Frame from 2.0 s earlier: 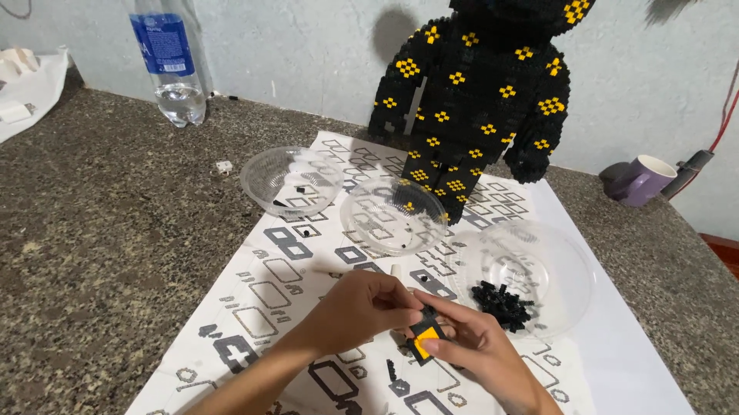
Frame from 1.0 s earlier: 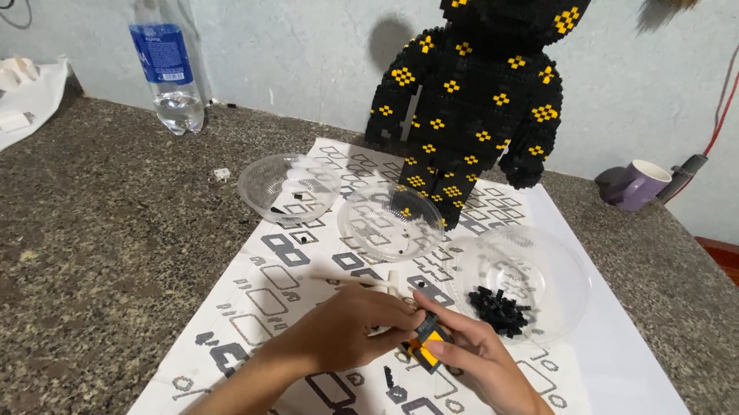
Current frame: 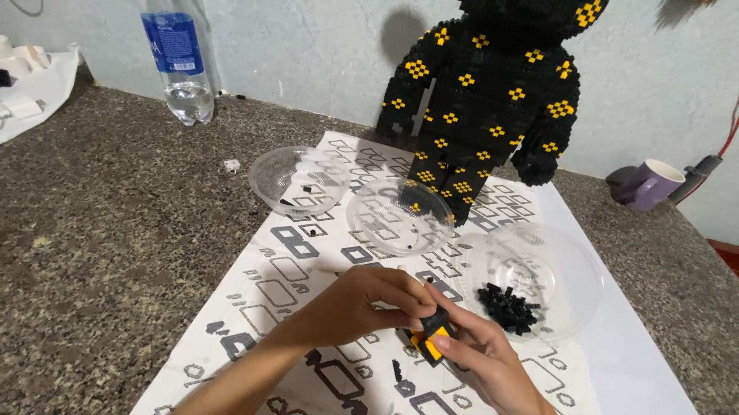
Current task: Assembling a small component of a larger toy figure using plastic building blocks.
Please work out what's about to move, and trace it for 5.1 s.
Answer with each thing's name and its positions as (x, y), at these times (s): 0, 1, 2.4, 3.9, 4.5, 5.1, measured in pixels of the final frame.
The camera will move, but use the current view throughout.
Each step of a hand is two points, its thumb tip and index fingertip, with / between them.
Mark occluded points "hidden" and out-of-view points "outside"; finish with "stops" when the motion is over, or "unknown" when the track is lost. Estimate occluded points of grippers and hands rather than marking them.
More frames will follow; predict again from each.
black and yellow block assembly: (432, 338) (425, 329) (440, 311) (439, 328) stops
left hand: (420, 329)/(429, 319) (419, 305)/(430, 301) (427, 329)/(435, 317) (430, 313)/(438, 303) (430, 313)/(438, 306) (421, 351)/(448, 308)
right hand: (433, 336)/(426, 289) (417, 348)/(423, 298) (418, 338)/(431, 289) (429, 335)/(420, 296) (433, 340)/(420, 306) (440, 338)/(420, 309)

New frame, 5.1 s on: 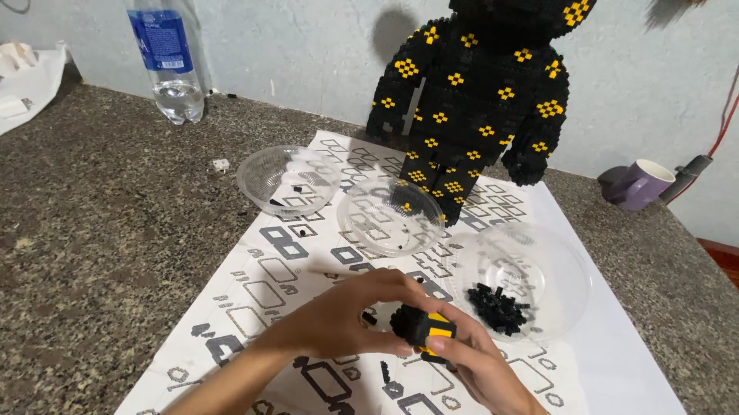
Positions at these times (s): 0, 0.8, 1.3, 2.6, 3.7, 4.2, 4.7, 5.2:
black and yellow block assembly: (427, 331) (422, 342) (428, 312) (430, 313) (434, 313) (430, 320) (428, 319) (425, 310)
left hand: (408, 351)/(436, 307) (405, 367)/(415, 332) (417, 304)/(418, 300) (407, 292)/(413, 286) (427, 339)/(440, 282) (430, 335)/(439, 296) (424, 334)/(439, 294) (420, 331)/(435, 283)
right hand: (429, 338)/(410, 309) (417, 354)/(403, 320) (416, 331)/(422, 295) (414, 336)/(430, 302) (417, 331)/(433, 296) (411, 336)/(434, 309) (412, 332)/(427, 300) (430, 315)/(426, 286)

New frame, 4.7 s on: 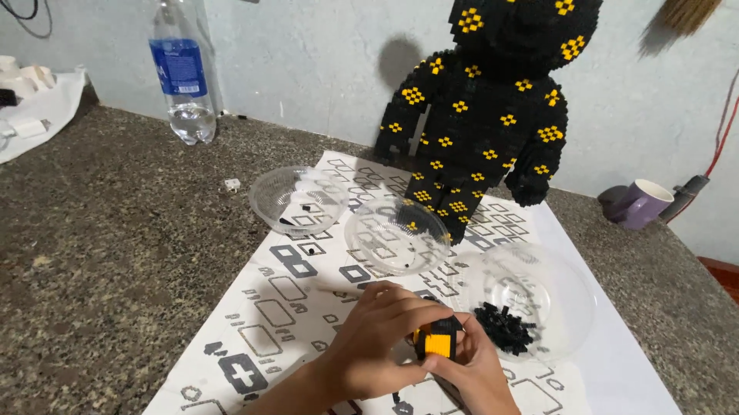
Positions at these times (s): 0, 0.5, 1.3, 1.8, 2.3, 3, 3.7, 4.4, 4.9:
black and yellow block assembly: (438, 339) (435, 330) (446, 311) (446, 311) (438, 317) (432, 333) (418, 358) (427, 355) (439, 347)
left hand: (436, 355)/(450, 314) (431, 351)/(445, 304) (413, 330)/(436, 316) (415, 330)/(433, 317) (406, 318)/(408, 294) (423, 323)/(433, 307) (428, 334)/(435, 341) (425, 347)/(435, 329) (437, 357)/(446, 323)
right hand: (421, 352)/(434, 320) (440, 335)/(434, 306) (446, 329)/(449, 297) (447, 328)/(447, 296) (439, 332)/(448, 290) (437, 336)/(434, 304) (418, 358)/(413, 310) (426, 356)/(419, 318) (447, 329)/(415, 333)

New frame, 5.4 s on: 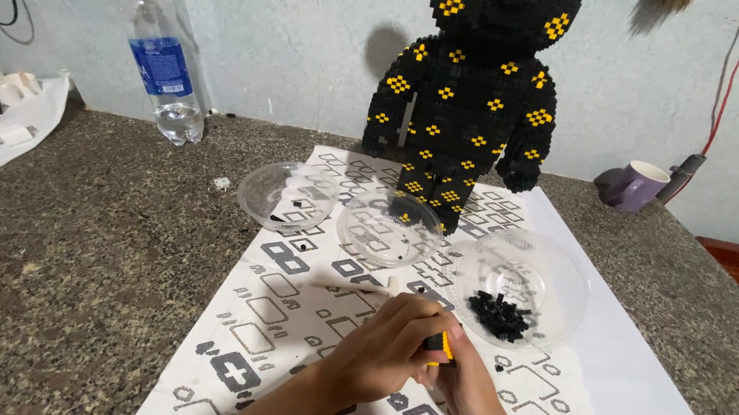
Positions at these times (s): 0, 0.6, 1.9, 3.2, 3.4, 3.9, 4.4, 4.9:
black and yellow block assembly: (436, 346) (436, 343) (423, 353) (415, 324) (414, 328) (403, 333) (411, 327) (414, 325)
black L-shaped block section: hidden hidden hidden (372, 312) (374, 312) (363, 322) (356, 344) (356, 344)
left hand: (440, 355)/(449, 330) (437, 344)/(447, 331) (427, 325)/(411, 333) (375, 261)/(379, 296) (376, 262)/(392, 289) (393, 273)/(379, 303) (401, 306)/(400, 313) (386, 319)/(384, 323)
right hand: (450, 317)/(418, 310) (447, 315)/(413, 323) (427, 325)/(409, 354) (420, 331)/(418, 287) (419, 337)/(417, 295) (404, 358)/(400, 309) (414, 349)/(402, 336) (414, 350)/(407, 332)

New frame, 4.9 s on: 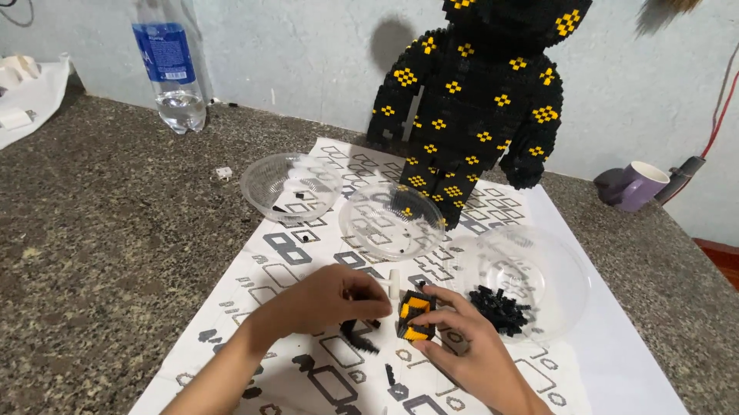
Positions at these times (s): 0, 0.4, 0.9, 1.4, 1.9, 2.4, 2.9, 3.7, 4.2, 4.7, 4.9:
black L-shaped block section: (357, 337) (389, 292) (362, 305) (363, 326) hidden hidden hidden hidden hidden hidden hidden
small black brick: hidden hidden hidden hidden hidden hidden hidden (421, 316) (410, 321) stops
left hand: (390, 311)/(388, 315) (396, 283)/(395, 279) (372, 264)/(351, 289) (384, 320)/(381, 316) (378, 305)/(384, 306) (393, 295)/(394, 299) (399, 296)/(405, 293) (425, 322)/(426, 316) (412, 324)/(412, 321) (408, 331)/(410, 326) (406, 328)/(407, 324)
right hand: (416, 342)/(409, 325) (416, 339)/(412, 318) (421, 337)/(413, 328) (471, 298)/(466, 280) (506, 301)/(496, 281) (495, 308)/(483, 288) (495, 301)/(490, 282) (429, 326)/(437, 303) (417, 337)/(418, 305) stops

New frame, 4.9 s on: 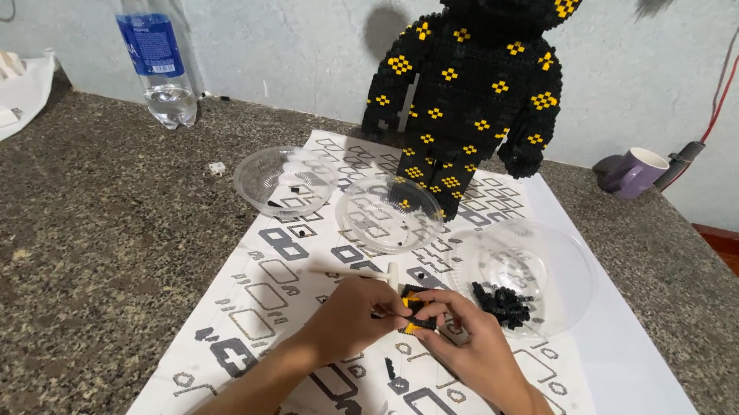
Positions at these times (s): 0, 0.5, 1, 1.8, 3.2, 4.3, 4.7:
black L-shaped block section: hidden hidden hidden (361, 304) (431, 290) (422, 289) (421, 288)
left hand: (404, 321)/(406, 317) (404, 321)/(408, 318) (402, 314)/(407, 311) (354, 300)/(350, 292) (418, 316)/(429, 302) (416, 323)/(418, 311) (403, 322)/(419, 303)
right hand: (418, 331)/(416, 301) (415, 332)/(415, 301) (416, 332)/(415, 300) (423, 329)/(421, 296) (441, 302)/(437, 278) (448, 315)/(434, 314) (437, 318)/(429, 318)

